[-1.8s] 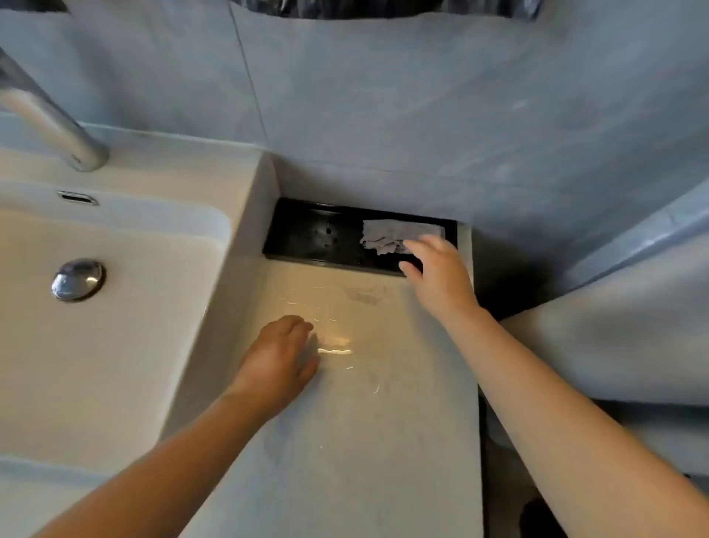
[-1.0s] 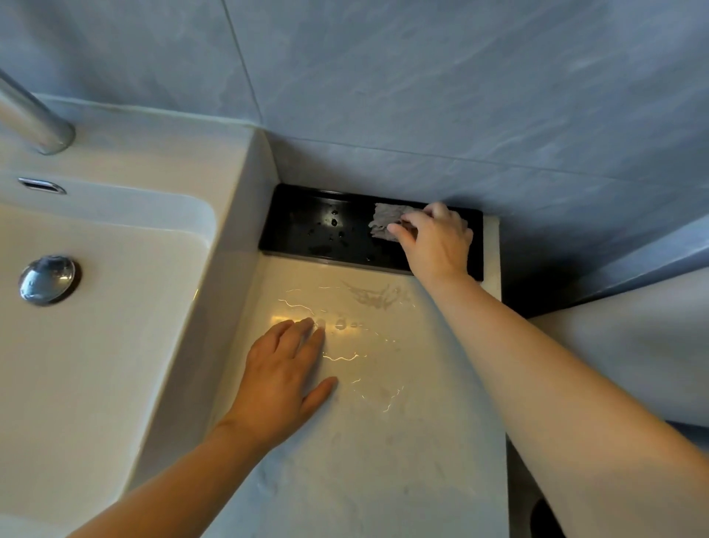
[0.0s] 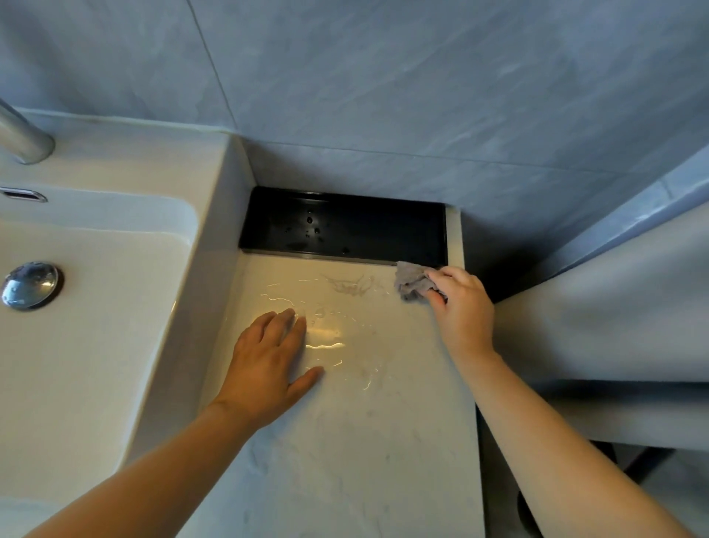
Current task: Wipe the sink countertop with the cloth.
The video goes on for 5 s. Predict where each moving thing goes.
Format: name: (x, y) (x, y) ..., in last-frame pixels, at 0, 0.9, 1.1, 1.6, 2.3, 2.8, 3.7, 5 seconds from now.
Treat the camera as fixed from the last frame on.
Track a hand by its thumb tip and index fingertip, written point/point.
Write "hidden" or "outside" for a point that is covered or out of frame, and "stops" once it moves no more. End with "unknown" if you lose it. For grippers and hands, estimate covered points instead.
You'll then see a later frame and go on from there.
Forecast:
small gray cloth: (417, 281) (388, 279) (379, 277) (345, 367) (325, 288) (300, 373) (277, 362) (248, 316)
left hand: (323, 362)/(301, 317) (282, 404)/(259, 359) (281, 412)/(246, 356) (278, 417)/(244, 356) (274, 418)/(239, 356) (263, 463)/(239, 412) (260, 464)/(236, 413) (227, 510)/(213, 457)
right hand: (429, 291)/(429, 272) (393, 283)/(398, 268) (385, 285)/(392, 269) (358, 376)/(357, 354) (337, 296)/(340, 278) (317, 380)/(316, 359) (293, 372)/(291, 347) (261, 318)/(264, 306)

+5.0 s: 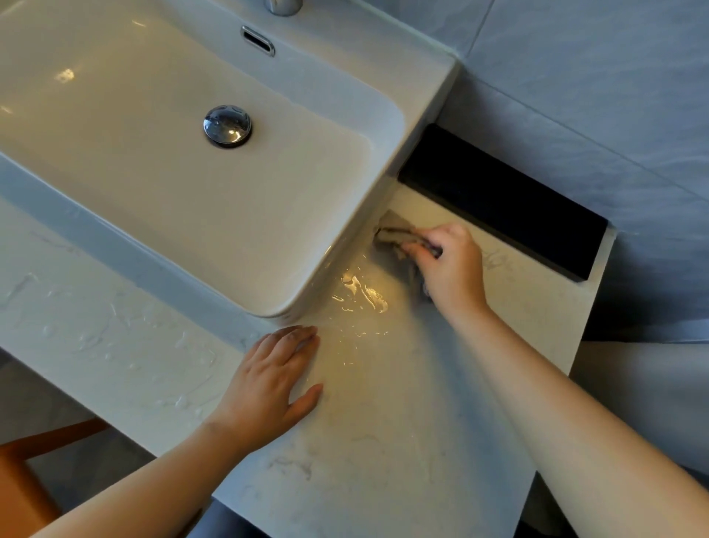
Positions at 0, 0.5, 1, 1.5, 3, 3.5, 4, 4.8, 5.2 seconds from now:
small gray cloth: (399, 236) (393, 198) (348, 275) (333, 332) (426, 299) (390, 345) (443, 348) (419, 432) (501, 335)
left hand: (322, 383)/(316, 338) (322, 381)/(316, 338) (314, 390)/(310, 350) (295, 400)/(282, 350) (288, 431)/(284, 347) (306, 419)/(283, 353) (343, 476)/(326, 404) (351, 480)/(329, 401) (354, 480)/(330, 398)
right hand: (407, 243)/(411, 234) (396, 197)/(399, 199) (350, 284)/(354, 276) (340, 341)/(340, 328) (438, 309)/(439, 300) (402, 358)/(404, 345) (457, 360)/(457, 348) (431, 442)/(432, 427) (514, 342)/(516, 330)

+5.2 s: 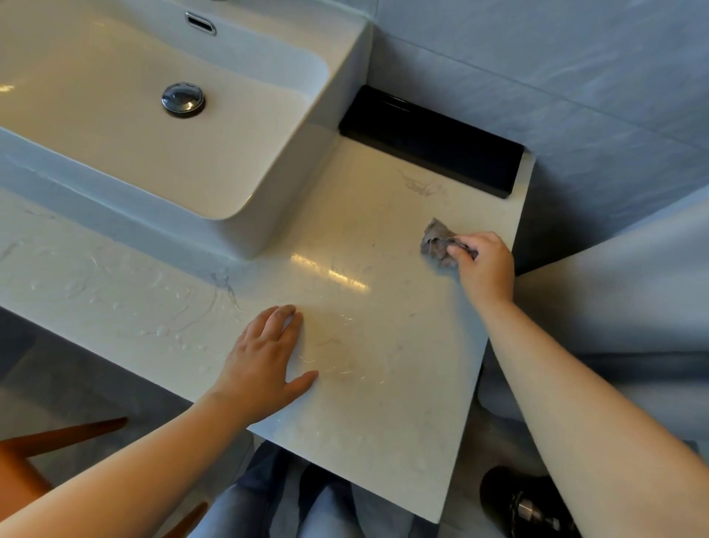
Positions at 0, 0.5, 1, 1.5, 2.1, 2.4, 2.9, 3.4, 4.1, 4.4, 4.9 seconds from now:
small gray cloth: (440, 245) (407, 331) (456, 282) (420, 361) (409, 352) (401, 319) (337, 396) (373, 289) (322, 339) (334, 271) (273, 369)
left hand: (320, 370)/(296, 316) (324, 371)/(299, 314) (328, 405)/(312, 346) (323, 411)/(310, 351) (278, 415)/(276, 344) (247, 404)/(239, 337) (243, 408)/(236, 340) (245, 407)/(238, 339) (234, 409)/(233, 346) (214, 419)/(209, 372) (191, 375)/(164, 316)
right hand: (450, 247)/(452, 240) (418, 340)/(419, 326) (467, 288)/(470, 279) (427, 373)/(430, 360) (420, 363)/(426, 354) (406, 329)/(413, 320) (348, 403)/(349, 391) (379, 297)/(383, 289) (334, 348)/(336, 340) (342, 275)/(347, 270) (282, 376)/(282, 366)

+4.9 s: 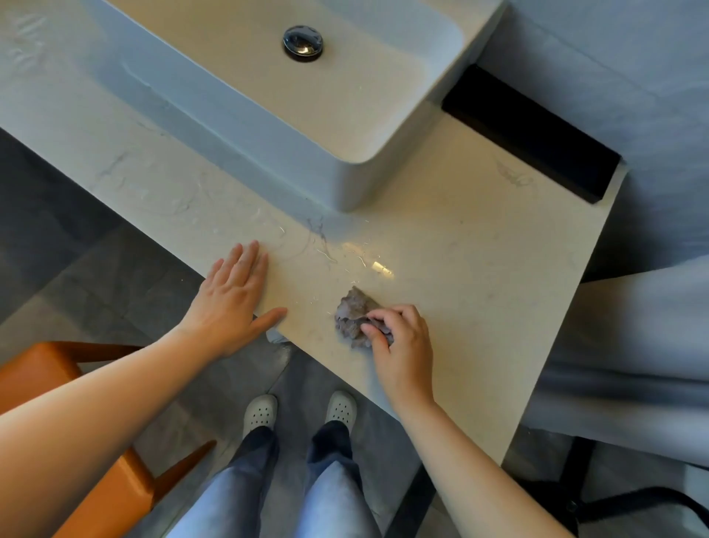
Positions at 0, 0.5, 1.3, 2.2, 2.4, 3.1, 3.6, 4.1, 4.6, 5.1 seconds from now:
small gray cloth: (358, 318) (395, 224) (383, 200) (353, 276) (400, 326) (477, 404) (415, 381) (378, 365) (430, 292) (338, 321)
left hand: (287, 307)/(262, 249) (285, 310)/(262, 251) (285, 308)/(261, 252) (275, 312)/(261, 248) (288, 338)/(288, 272) (339, 406)/(342, 343) (325, 380)/(331, 321) (292, 342)/(290, 277) (275, 319)/(269, 257) (266, 316)/(271, 257)
right hand: (366, 326)/(367, 317) (404, 228)/(408, 226) (390, 204)/(397, 195) (363, 284)/(365, 270) (412, 332)/(415, 317) (479, 416)/(489, 408) (422, 393)/(428, 382) (379, 373)/(386, 367) (438, 302)/(441, 293) (340, 330)/(347, 319)

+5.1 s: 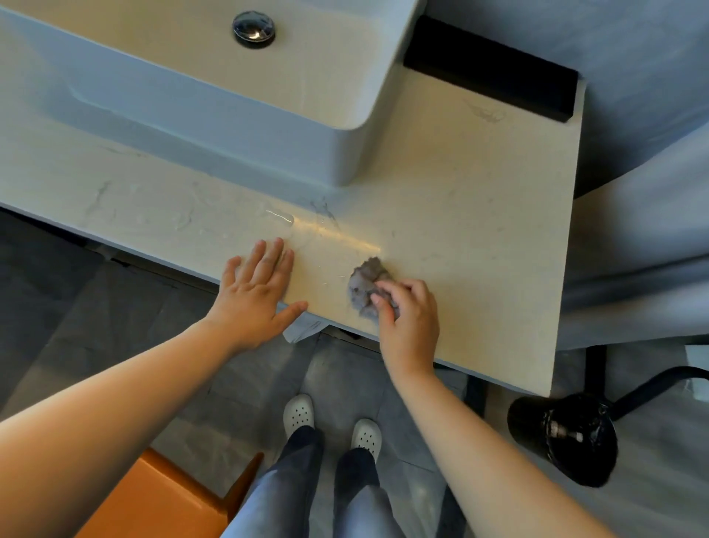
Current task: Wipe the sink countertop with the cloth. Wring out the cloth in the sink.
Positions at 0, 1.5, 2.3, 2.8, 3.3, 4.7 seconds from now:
small gray cloth: (371, 288) (335, 201) (289, 277) (306, 173) outside outside
left hand: (305, 301)/(289, 247) (247, 283)/(231, 236) (241, 271)/(230, 233) (255, 154)/(248, 137) (301, 18)/(303, 25) outside
right hand: (376, 296)/(379, 285) (345, 202)/(343, 195) (295, 308)/(301, 268) (335, 186)/(309, 147) outside outside

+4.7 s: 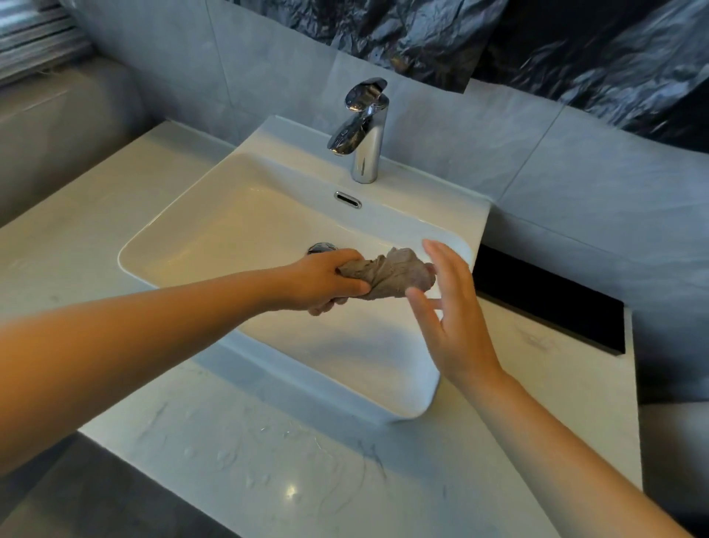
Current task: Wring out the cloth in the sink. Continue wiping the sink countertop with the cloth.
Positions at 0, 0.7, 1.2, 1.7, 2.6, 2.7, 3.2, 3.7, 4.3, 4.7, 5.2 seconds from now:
small gray cloth: (388, 274) (380, 312) (381, 307) (376, 302) (389, 445) (390, 450) (395, 463) (320, 430) (348, 486) (303, 486) (316, 423)
left hand: (368, 283)/(361, 283) (370, 313)/(354, 299) (352, 305)/(347, 295) (344, 306)/(338, 296) (367, 458)/(368, 475) (365, 471)/(362, 503) (232, 493)/(234, 482) (183, 505)/(192, 451) (184, 511)/(195, 450) stops
right hand: (411, 283)/(421, 241) (397, 288)/(391, 331) (392, 291)/(372, 315) (389, 294)/(385, 320) (422, 418)/(409, 414) (422, 425)/(405, 421) (390, 451)/(393, 472) (310, 426)/(318, 433) (337, 497)/(356, 479) (282, 512)/(307, 487) (310, 435)/(327, 410)

